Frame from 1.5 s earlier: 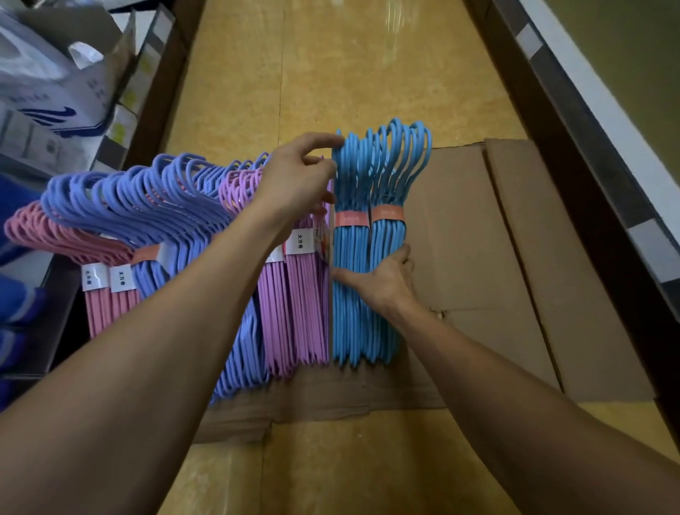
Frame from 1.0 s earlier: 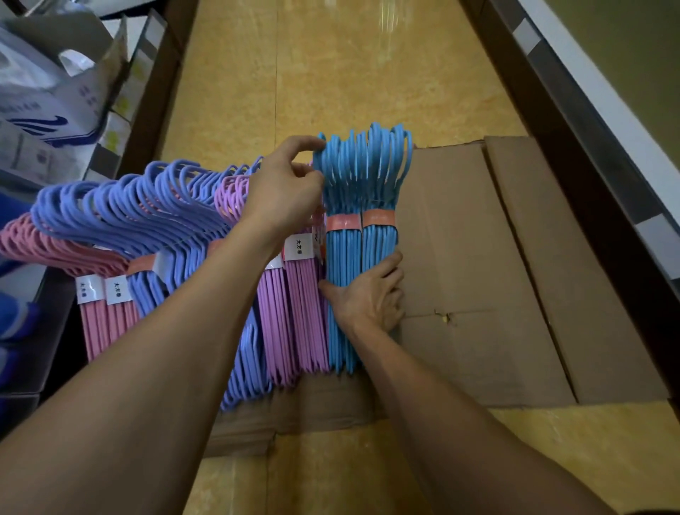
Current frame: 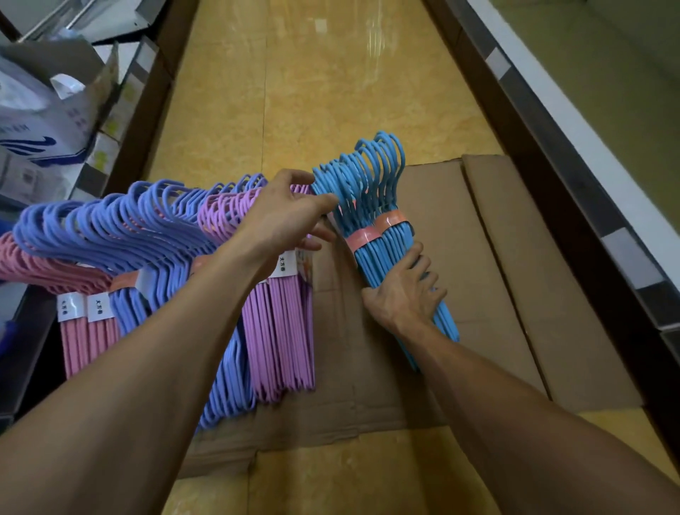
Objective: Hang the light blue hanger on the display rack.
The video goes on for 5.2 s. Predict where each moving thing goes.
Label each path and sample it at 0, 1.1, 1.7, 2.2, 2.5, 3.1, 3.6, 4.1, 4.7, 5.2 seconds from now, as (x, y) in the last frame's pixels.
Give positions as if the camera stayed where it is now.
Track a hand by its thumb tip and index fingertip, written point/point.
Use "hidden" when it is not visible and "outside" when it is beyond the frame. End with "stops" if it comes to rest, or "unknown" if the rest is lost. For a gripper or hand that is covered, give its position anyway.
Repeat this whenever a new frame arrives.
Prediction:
light blue hanger bundle: (382, 244) (420, 192) (440, 133) (418, 126) outside hidden hidden hidden hidden hidden
left hand: (335, 196)/(314, 176) (367, 199)/(361, 204) (344, 60)/(355, 89) (306, 117)/(309, 130) outside unknown
right hand: (367, 289)/(420, 242) (451, 240)/(481, 208) (499, 228)/(507, 183) (528, 180)/(515, 139) outside unknown

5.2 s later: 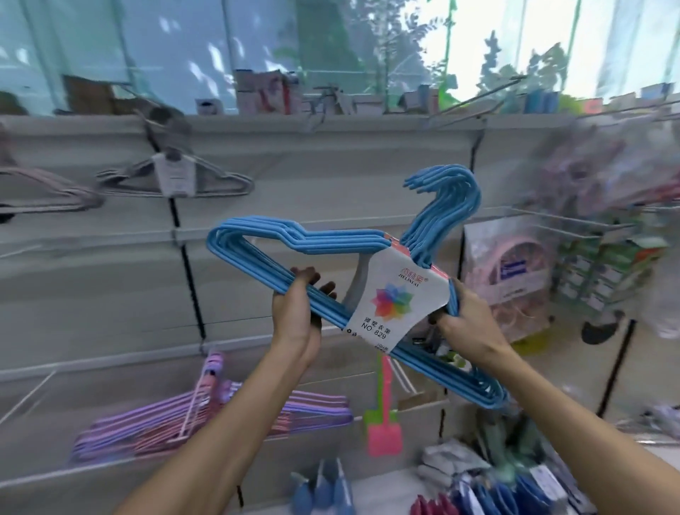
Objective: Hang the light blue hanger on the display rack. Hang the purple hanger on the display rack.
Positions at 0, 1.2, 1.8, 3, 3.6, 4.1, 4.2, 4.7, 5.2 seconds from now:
light blue hanger bundle: (388, 295) (271, 326) (279, 310) (270, 307) (270, 308) (268, 300) stops
left hand: (317, 273)/(310, 272) (204, 316)/(203, 313) (215, 305)/(216, 305) (226, 308)/(226, 307) (229, 319)/(233, 321) (232, 332)/(236, 333) (234, 330)/(240, 329) (280, 325)/(289, 326) (429, 347)/(439, 355)
right hand: (427, 310)/(425, 291) (287, 320)/(293, 297) (297, 294)/(298, 271) (295, 291)/(291, 268) (293, 297)/(296, 268) (318, 296)/(319, 280) (323, 299)/(323, 284) (379, 324)/(378, 313) (539, 358)/(536, 344)

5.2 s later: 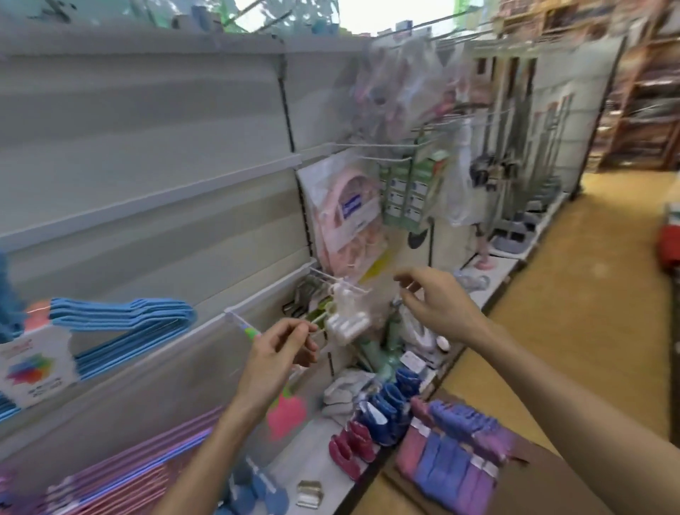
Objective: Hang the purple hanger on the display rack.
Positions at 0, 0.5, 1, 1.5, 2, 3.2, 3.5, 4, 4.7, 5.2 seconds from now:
purple hanger bundle: (483, 467) (483, 467) (483, 467) (483, 467) (483, 467) (483, 467) (483, 467) (490, 474) (494, 473) (522, 471)
left hand: (302, 329)/(315, 333) (459, 316)/(472, 322) (495, 320)/(504, 324) (495, 382)/(503, 385) (488, 451)/(494, 454) (499, 454)/(506, 449) (484, 444)/(505, 449) (503, 456)/(522, 459) (506, 452)/(513, 447) (505, 446)/(508, 444)
right hand: (403, 291)/(396, 278) (560, 296)/(549, 286) (600, 336)/(594, 327) (567, 418)/(568, 410) (529, 476)/(530, 471) (494, 499)/(500, 494) (484, 496)/(498, 492) (471, 472)/(506, 484) (479, 472)/(507, 485) (517, 486)/(539, 481)

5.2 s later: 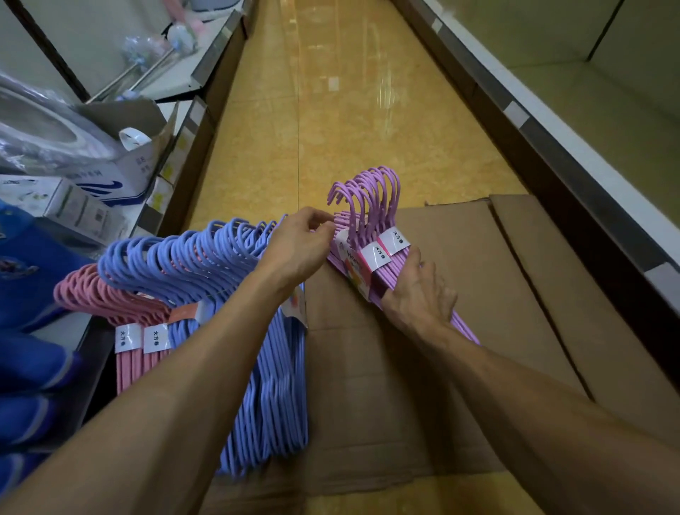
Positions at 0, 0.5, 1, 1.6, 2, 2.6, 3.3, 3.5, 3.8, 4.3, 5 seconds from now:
purple hanger bundle: (380, 255) (398, 223) (391, 224) (401, 181) hidden hidden hidden hidden hidden hidden hidden
left hand: (329, 218)/(334, 214) (316, 225)/(314, 240) (299, 165)/(317, 186) (286, 136)/(296, 136) unknown
right hand: (388, 289)/(416, 246) (427, 261)/(434, 216) (449, 269)/(434, 219) (488, 190)/(450, 134) unknown

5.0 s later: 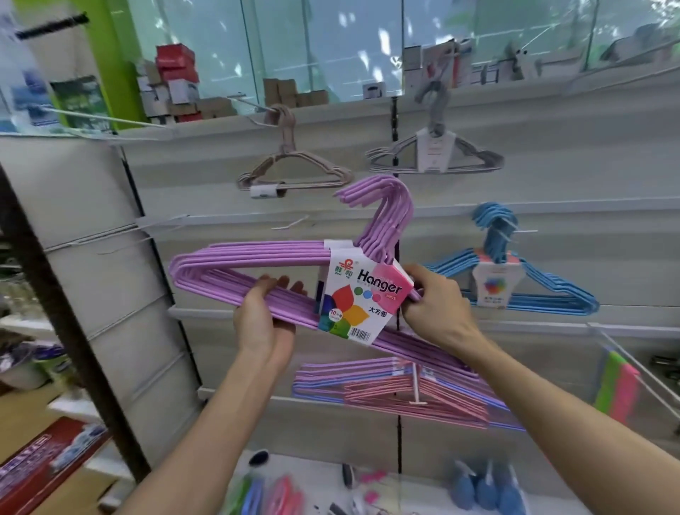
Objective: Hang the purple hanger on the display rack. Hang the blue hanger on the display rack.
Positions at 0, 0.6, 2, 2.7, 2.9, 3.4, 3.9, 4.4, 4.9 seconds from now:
purple hanger bundle: (356, 292) (311, 279) (317, 268) (316, 273) (316, 272) (310, 264) (304, 262) (304, 262) hidden
left hand: (281, 281)/(278, 277) (239, 277)/(234, 269) (272, 271)/(272, 265) (276, 275)/(275, 271) (276, 277)/(277, 273) (277, 286)/(280, 286) (284, 281)/(290, 282) (363, 292)/(368, 292) (558, 362)/(574, 368)
right hand: (400, 294)/(391, 271) (344, 269)/(335, 252) (341, 260)/(338, 241) (339, 270)/(337, 250) (338, 270)/(338, 250) (336, 267)/(340, 250) (347, 295)/(348, 284) (429, 360)/(436, 350) outside

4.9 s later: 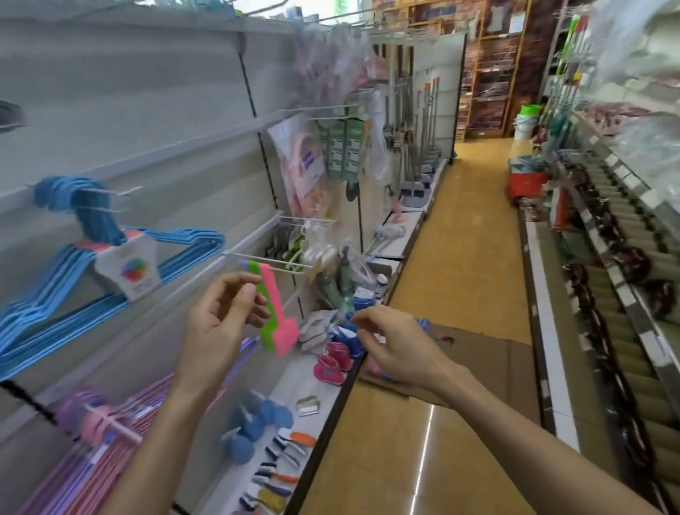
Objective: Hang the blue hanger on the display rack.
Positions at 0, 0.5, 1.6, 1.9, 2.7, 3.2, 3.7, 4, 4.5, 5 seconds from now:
periwinkle blue hanger bundle: (422, 327) (422, 327) (422, 327) (422, 327) (422, 327) (403, 343) (405, 343) (414, 343) (426, 345) (427, 347)
left hand: (250, 289)/(263, 284) (379, 239)/(388, 238) (406, 222)/(410, 222) (408, 249)/(412, 248) (389, 328)/(389, 326) (390, 340)/(389, 346) (395, 345)/(395, 344) (404, 345)/(405, 346) (415, 345)/(414, 341) (416, 345)/(415, 349)
right hand: (358, 330)/(351, 320) (462, 294)/(454, 288) (451, 270)/(447, 269) (447, 286)/(444, 285) (419, 345)/(424, 344) (402, 349)/(408, 355) (405, 352)/(409, 351) (413, 351)/(419, 349) (423, 354)/(439, 345) (429, 354)/(436, 352)

